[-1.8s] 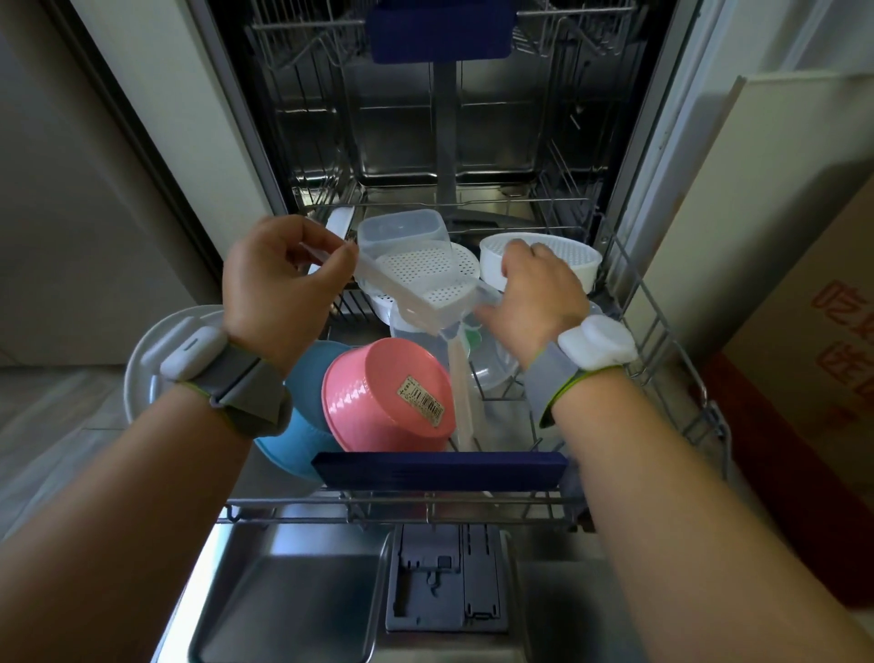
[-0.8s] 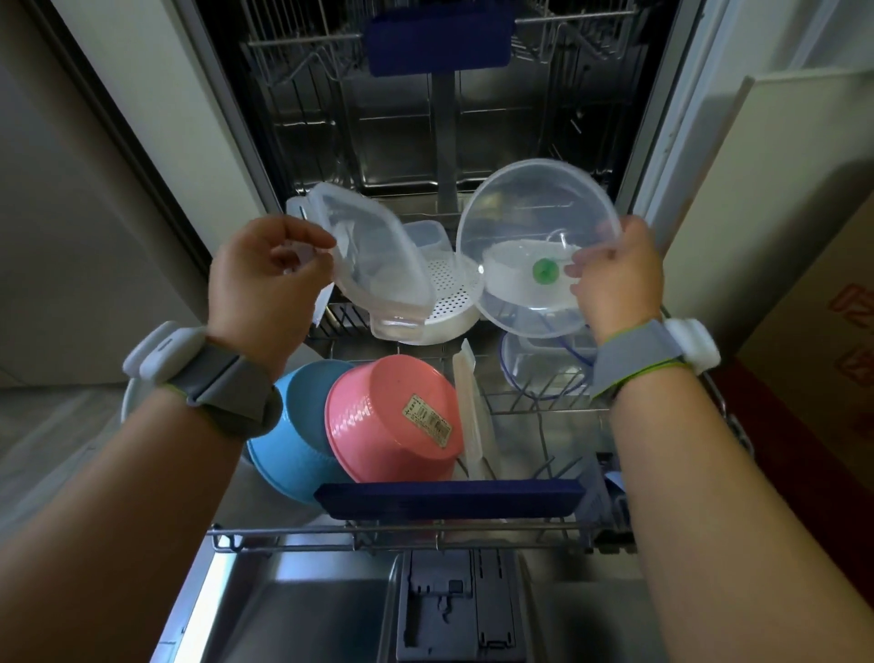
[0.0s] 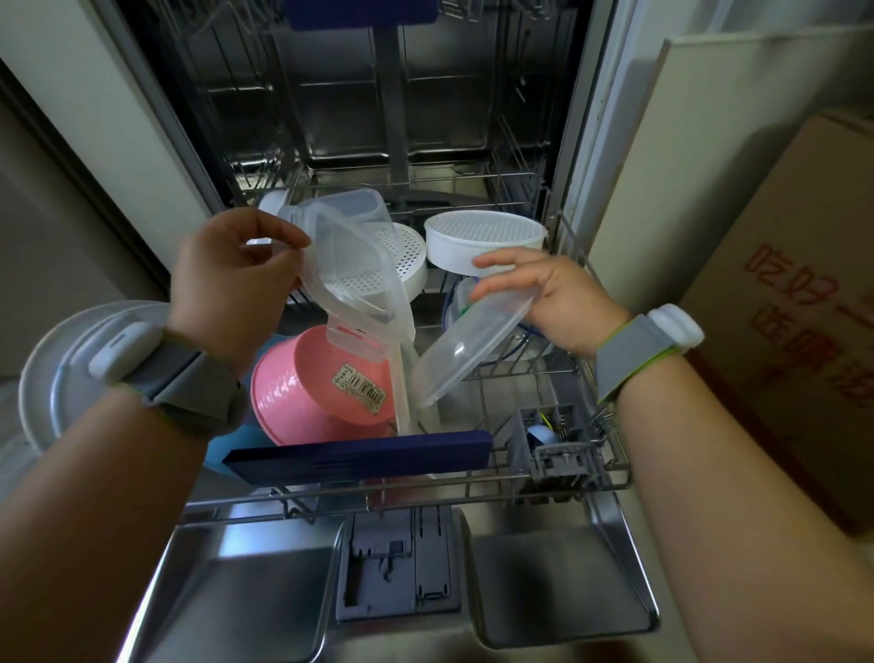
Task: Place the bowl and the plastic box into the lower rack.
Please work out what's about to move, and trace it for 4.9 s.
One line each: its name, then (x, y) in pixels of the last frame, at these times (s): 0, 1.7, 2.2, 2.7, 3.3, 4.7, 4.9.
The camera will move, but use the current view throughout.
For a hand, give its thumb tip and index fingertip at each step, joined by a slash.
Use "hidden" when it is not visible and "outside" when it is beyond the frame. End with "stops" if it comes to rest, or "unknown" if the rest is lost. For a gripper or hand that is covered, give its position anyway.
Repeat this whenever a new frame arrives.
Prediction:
clear square lid with clips: (355, 278) (378, 145) (473, 242) (426, 203) (461, 195) stops
round clear lid with green valve: (472, 342) (475, 388) stops
clear plastic box: (348, 212) (348, 212) (348, 212) (348, 212) (323, 219) (293, 288) (311, 297)
left hand: (290, 247)/(309, 241) (288, 161)/(282, 134) (355, 267)/(357, 240) (290, 252)/(292, 235) (279, 285)/(275, 257) (261, 318)/(251, 275) (290, 329)/(286, 256)
right hand: (499, 312)/(468, 290) (438, 175)/(430, 168) (508, 224)/(514, 219) (442, 194)/(446, 191) (349, 253)/(356, 180) (319, 322)/(315, 253) (311, 299)/(310, 254)

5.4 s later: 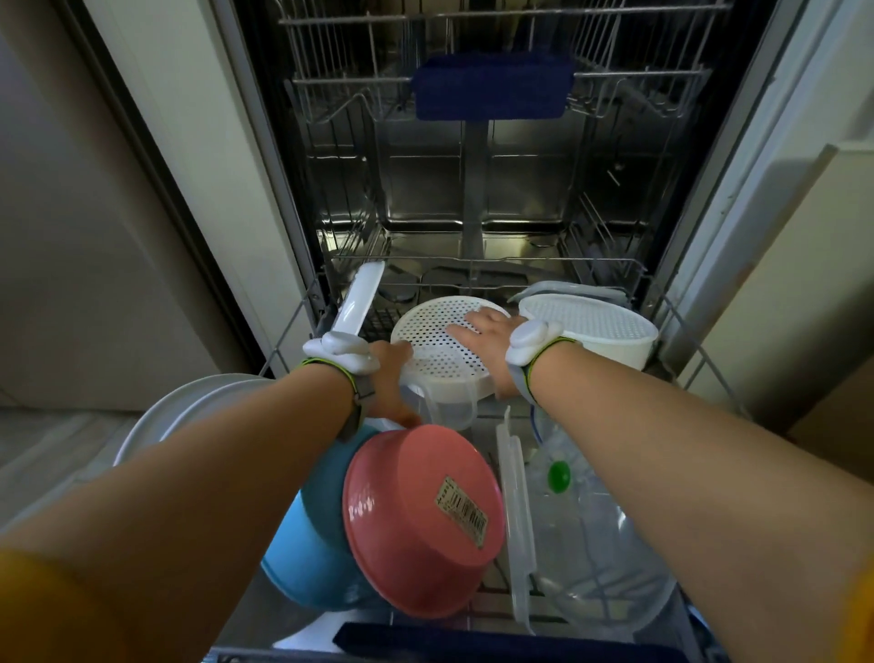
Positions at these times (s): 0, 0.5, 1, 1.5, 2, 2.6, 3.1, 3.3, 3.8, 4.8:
clear plastic box: (440, 396) (431, 380) (458, 400) (483, 399) (483, 406) (472, 406) stops
white perforated round basket: (448, 342) (446, 323) (454, 239) (489, 233) (504, 250) (458, 261) (467, 267) (442, 286) (392, 305) (378, 317)
left hand: (429, 429)/(408, 370) (426, 414)/(394, 358) (451, 431)/(434, 359) (461, 439)/(456, 378) (474, 431)/(470, 353) (337, 345)/(338, 347) (347, 348)/(348, 342) (334, 356)/(326, 339) (343, 366)/(320, 313) (349, 366)/(338, 302)
right hand: (494, 389)/(449, 319) (469, 357)/(466, 321) (471, 296)/(481, 263) (491, 295)/(502, 257) (503, 312)/(512, 272) (434, 287)/(466, 273) (505, 306)/(483, 260) (489, 316)/(453, 267) (439, 324)/(404, 286) (428, 326)/(402, 300)

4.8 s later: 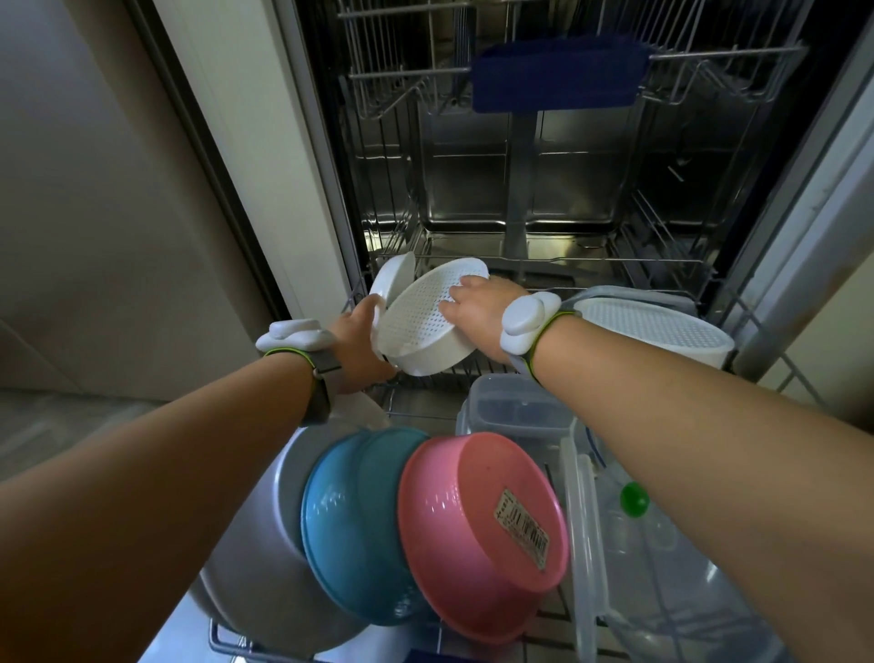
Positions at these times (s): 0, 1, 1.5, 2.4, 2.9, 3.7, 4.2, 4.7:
clear square lid with clips: hidden (617, 291) (617, 291) hidden hidden (658, 306) (631, 296) (719, 279)
white perforated round basket: (432, 317) (467, 343) (468, 329) stops
white perforated round basket: (653, 332) (629, 334) (657, 324) (658, 300) (588, 293) (633, 304) (626, 282) (601, 282)
left hand: (396, 367)/(385, 302) (455, 348)/(464, 302) (494, 376)/(496, 337) (486, 387)/(485, 355) (471, 396)/(472, 369) (586, 352)/(590, 278) (579, 323)/(567, 279) (556, 328)/(550, 277)
right hand: (477, 328)/(449, 301) (587, 362)/(620, 315) (616, 308)/(647, 308) (595, 273)/(662, 297) (549, 339)/(563, 302) (678, 314)/(674, 291) (661, 298)/(657, 272) (775, 244)/(769, 248)

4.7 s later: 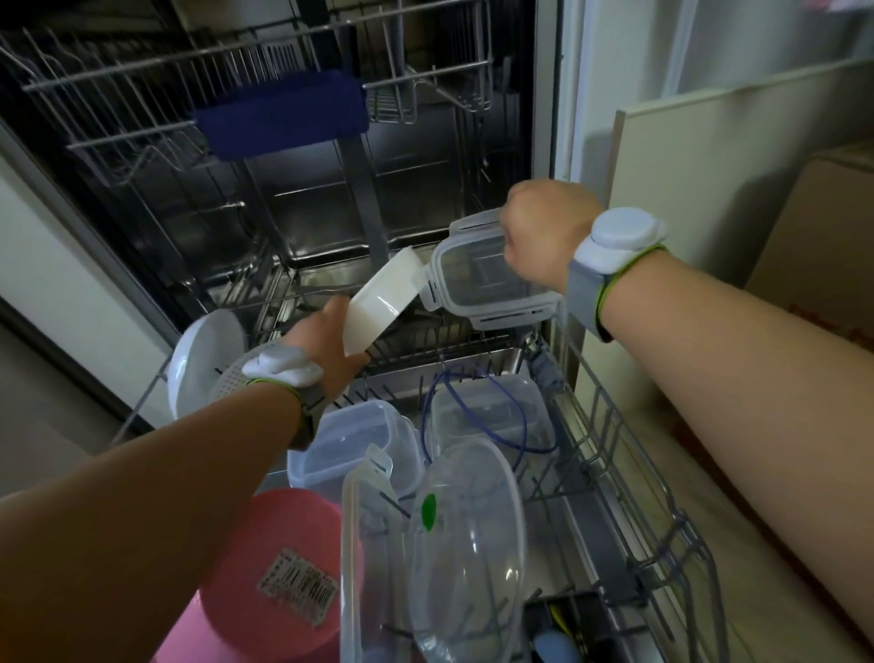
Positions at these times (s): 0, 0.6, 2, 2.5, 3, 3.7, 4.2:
clear square lid with clips: (492, 272) (512, 267) (200, 409) (100, 442) (81, 496) (18, 479) outside
white perforated round basket: (381, 301) (416, 347) hidden (385, 345) stops
left hand: (365, 352)/(349, 303) (404, 375)/(400, 339) (149, 463)/(161, 464) (73, 492)/(90, 462) (56, 503)/(70, 470) (161, 473)/(186, 447) (235, 527)/(293, 475)
right hand: (518, 232)/(519, 236) (537, 255)/(523, 253) (280, 358)/(263, 370) (190, 408)/(193, 403) (174, 471)/(176, 464) (205, 452)/(208, 440) (336, 550)/(358, 495)

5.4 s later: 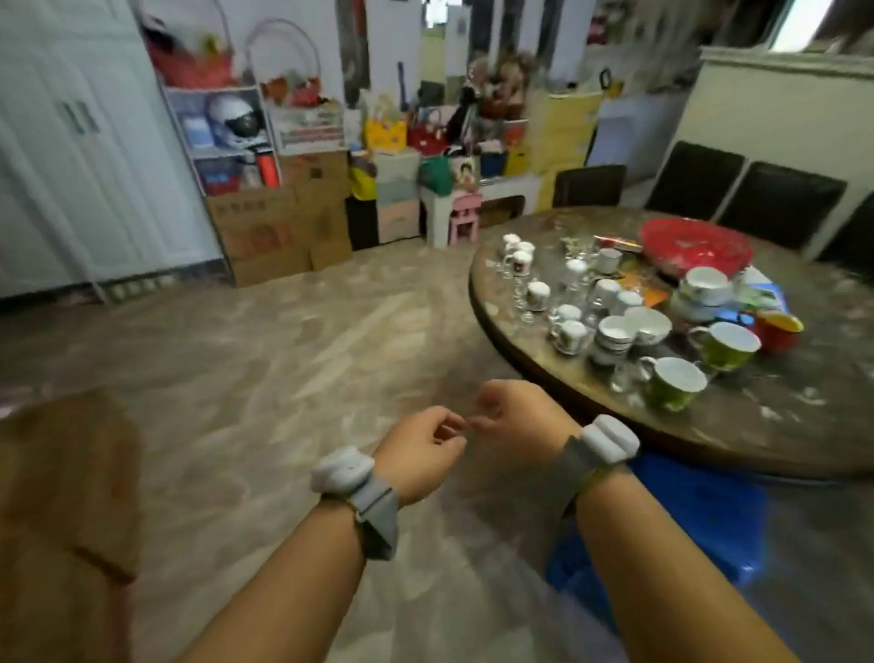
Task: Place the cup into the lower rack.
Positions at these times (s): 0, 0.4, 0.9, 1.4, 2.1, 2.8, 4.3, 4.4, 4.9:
left hand: (471, 428)/(475, 418) (601, 348)/(603, 341) (598, 315)/(602, 314) (625, 336)/(628, 336) (674, 328)/(681, 325) (667, 311)/(669, 311) (637, 310)/(650, 296) (637, 311)/(651, 295) (634, 310)/(661, 297)
right hand: (479, 414)/(487, 408) (631, 357)/(631, 355) (614, 329)/(617, 330) (661, 350)/(668, 348) (700, 345)/(713, 341) (700, 314)/(705, 314) (666, 300)/(669, 302) (665, 300)/(668, 302) (658, 299)/(660, 300)

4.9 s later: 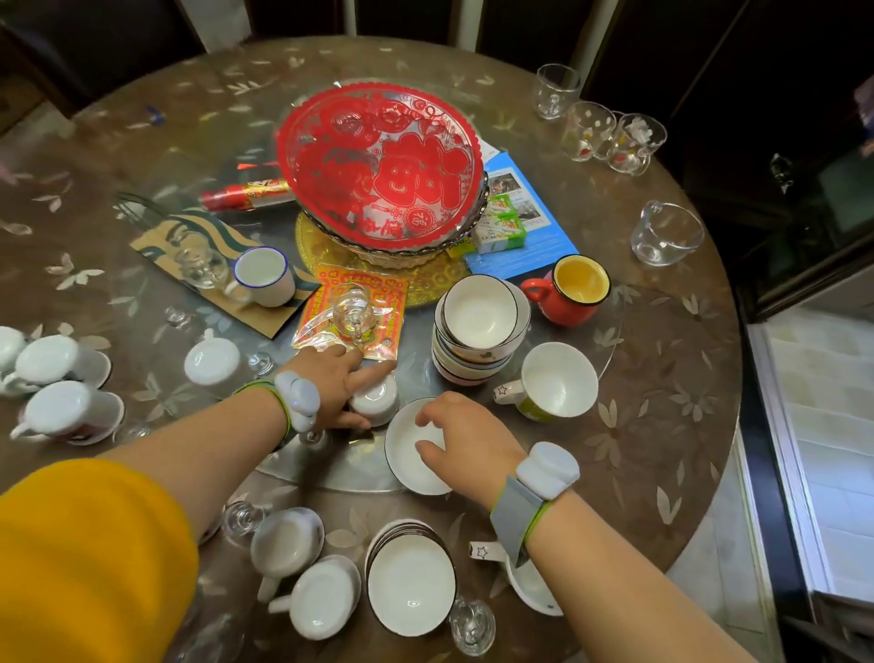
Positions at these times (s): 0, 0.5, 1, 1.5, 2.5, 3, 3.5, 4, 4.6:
white mug: (373, 396) (380, 395) (381, 341) (110, 548) (99, 602) outside outside hidden hidden
small white mug: (287, 543) (287, 543) (287, 543) (287, 543) (283, 531) (288, 629) outside hidden hidden
white mug with cartoon print: (325, 597) (325, 597) (325, 597) (325, 597) outside outside outside outside hidden
left hand: (373, 418)/(396, 351) (376, 415)/(403, 356) (384, 376)/(380, 293) (152, 591)/(51, 507) (114, 650)/(72, 556) outside/(111, 642) outside unknown
right hand: (414, 435)/(412, 411) (410, 426)/(406, 404) (407, 441)/(400, 418) (244, 608)/(238, 572) (251, 557)/(291, 490) outside/(324, 584) outside unknown

